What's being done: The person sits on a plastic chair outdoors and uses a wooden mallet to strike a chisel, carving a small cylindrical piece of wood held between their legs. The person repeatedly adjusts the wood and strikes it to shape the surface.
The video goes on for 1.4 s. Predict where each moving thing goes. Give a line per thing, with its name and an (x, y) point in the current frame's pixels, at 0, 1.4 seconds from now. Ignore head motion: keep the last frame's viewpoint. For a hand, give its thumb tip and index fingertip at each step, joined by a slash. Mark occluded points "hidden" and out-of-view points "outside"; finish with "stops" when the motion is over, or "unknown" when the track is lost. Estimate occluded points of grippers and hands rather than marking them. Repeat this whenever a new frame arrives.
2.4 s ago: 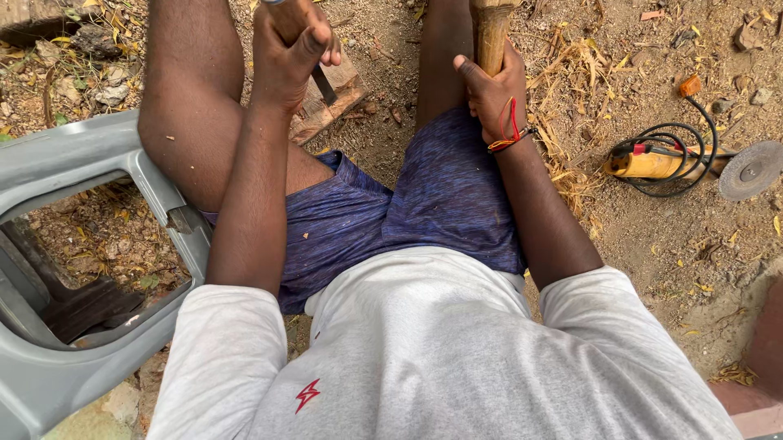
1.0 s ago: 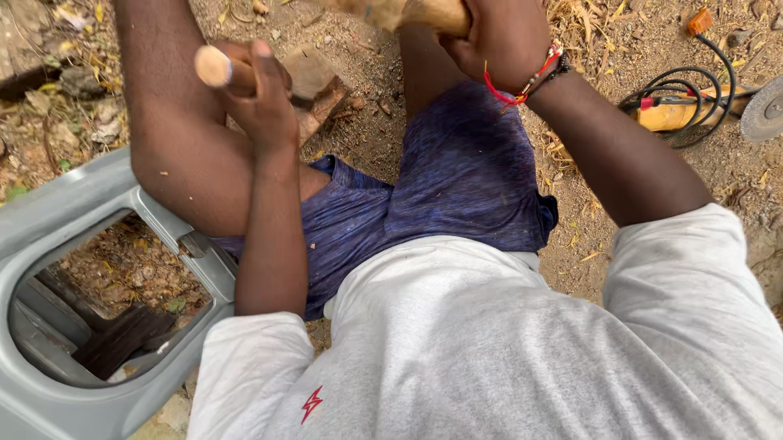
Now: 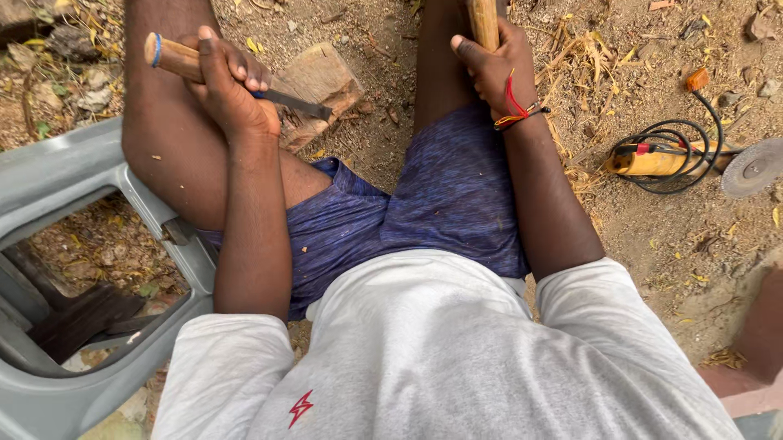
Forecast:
wooden-handled chisel: (226, 76) (310, 43)
left hand: (206, 34)/(217, 56) (313, 8)/(319, 26)

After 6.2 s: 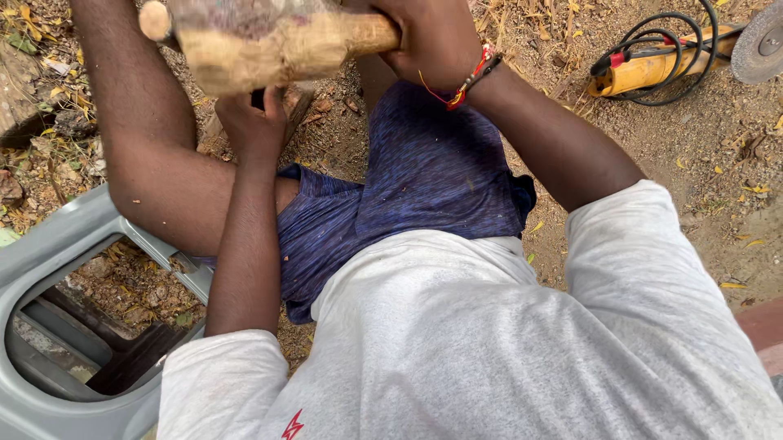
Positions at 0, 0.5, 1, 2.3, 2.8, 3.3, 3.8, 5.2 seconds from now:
wooden-handled chisel: (165, 29) (255, 74) (255, 71) (233, 24) (196, 40) (258, 47) (251, 48) (245, 71)
left hand: (269, 85)/(259, 73) (290, 83)/(285, 82) (289, 85)/(280, 88) (204, 1)/(231, 1) (225, 46)/(234, 46) (289, 54)/(282, 56) (283, 44)/(284, 61) (244, 38)/(255, 72)

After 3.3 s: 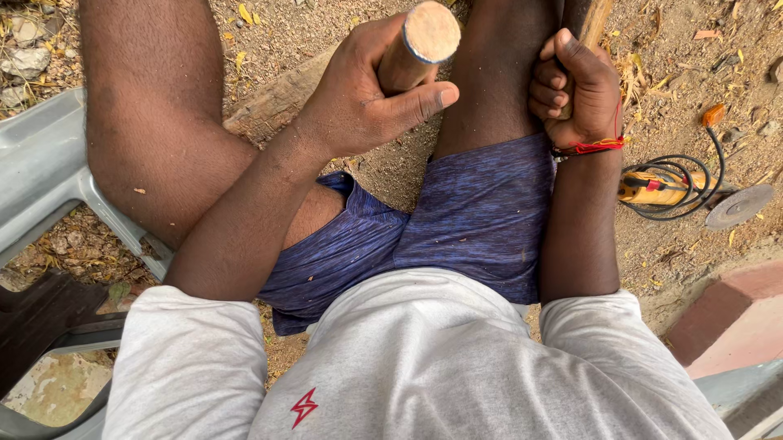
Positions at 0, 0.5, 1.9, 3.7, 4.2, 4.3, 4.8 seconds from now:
wooden-handled chisel: (410, 59) (391, 47) (360, 63) (356, 46) (369, 75) (388, 83) (396, 73)
wooden mallet: (595, 22) (591, 33) (568, 70) hidden (682, 98) (737, 112) (498, 115)
left hand: (452, 96)/(428, 80) (443, 72)/(414, 75) (387, 31)/(367, 65) (396, 49)/(388, 20) (432, 67)/(410, 72) (449, 74)/(429, 73) (461, 37)/(444, 39)

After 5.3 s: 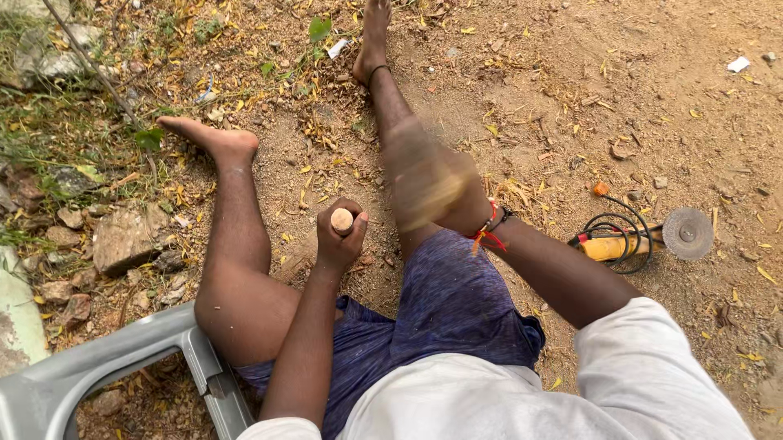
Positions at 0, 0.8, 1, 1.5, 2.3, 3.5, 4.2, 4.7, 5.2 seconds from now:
wooden-handled chisel: (343, 224) (336, 231) (323, 201) (331, 205) (349, 205) (355, 225) (326, 225) (330, 222) (338, 231)
wooden mallet: (423, 181) (406, 150) (435, 166) (446, 171) (449, 186) hidden (445, 187) (565, 183) (381, 195)
left hand: (364, 215)/(360, 219) (363, 213)/(357, 217) (351, 196)/(347, 198) (357, 200)/(353, 203) (372, 197)/(367, 200) (374, 217)/(371, 214) (350, 215)/(346, 215) (355, 212)/(353, 211) (361, 215)/(354, 217)
right hand: (413, 178)/(423, 171) (423, 196)/(431, 180) (428, 212)/(441, 212) (434, 201)/(447, 205) (430, 205)/(442, 210) (481, 162)/(484, 163) (428, 226)/(439, 225) (525, 189)/(524, 191) (424, 208)/(439, 195)

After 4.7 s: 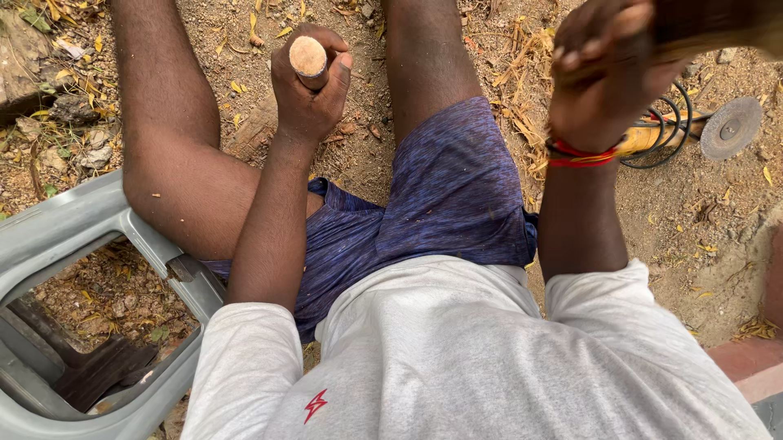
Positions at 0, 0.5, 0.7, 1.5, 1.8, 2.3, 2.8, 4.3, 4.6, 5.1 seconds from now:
wooden-handled chisel: (311, 68) (324, 85) (317, 75) (316, 65) (304, 65) (285, 65) (308, 67) (284, 48) (296, 30) (336, 23)
wooden mallet: (697, 27) (389, 27) (630, 5) (409, 32) (353, 39) outside outside (470, 17) (482, 27) (491, 26)
left hand: (347, 54)/(344, 52) (356, 60)/(347, 63) (347, 58)/(344, 61) (350, 60)/(348, 63) (339, 68)/(332, 51) (326, 52)/(319, 57) (347, 53)/(338, 57) (322, 42)/(317, 49) (328, 19)/(314, 38) (370, 16)/(342, 50)
right hand: (625, 33)/(619, 36) (452, 54)/(479, 34) outside/(551, 18) outside (439, 24)/outside (444, 46)/(462, 48) outside (443, 38)/(465, 40) (456, 41)/(473, 45) (456, 57)/(472, 60)

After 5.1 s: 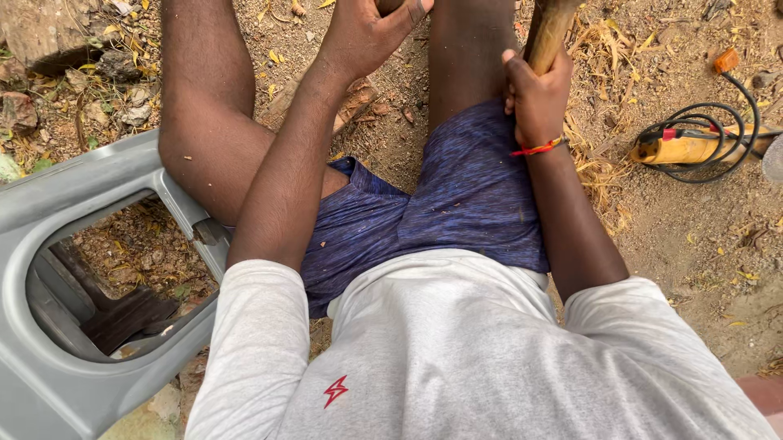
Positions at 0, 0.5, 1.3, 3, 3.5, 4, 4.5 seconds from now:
wooden-handled chisel: (388, 5) (396, 15) (352, 32) (344, 28) (322, 43) (306, 36) (342, 27)
wooden mallet: (552, 24) (747, 52) hidden hidden (461, 13) (510, 6) (507, 22)
left hand: (424, 1)/(390, 34) (428, 22)/(410, 4) (392, 29)/(378, 40) (380, 29)/(370, 35) (359, 40)/(356, 43) (351, 25)/(343, 26) (382, 31)/(372, 31)
right hand: (508, 53)/(525, 59) (686, 62)/(710, 41) (657, 33)/(688, 33) outside/(622, 7) (472, 79)/(488, 53) (484, 38)/(498, 43) (479, 37)/(492, 41)

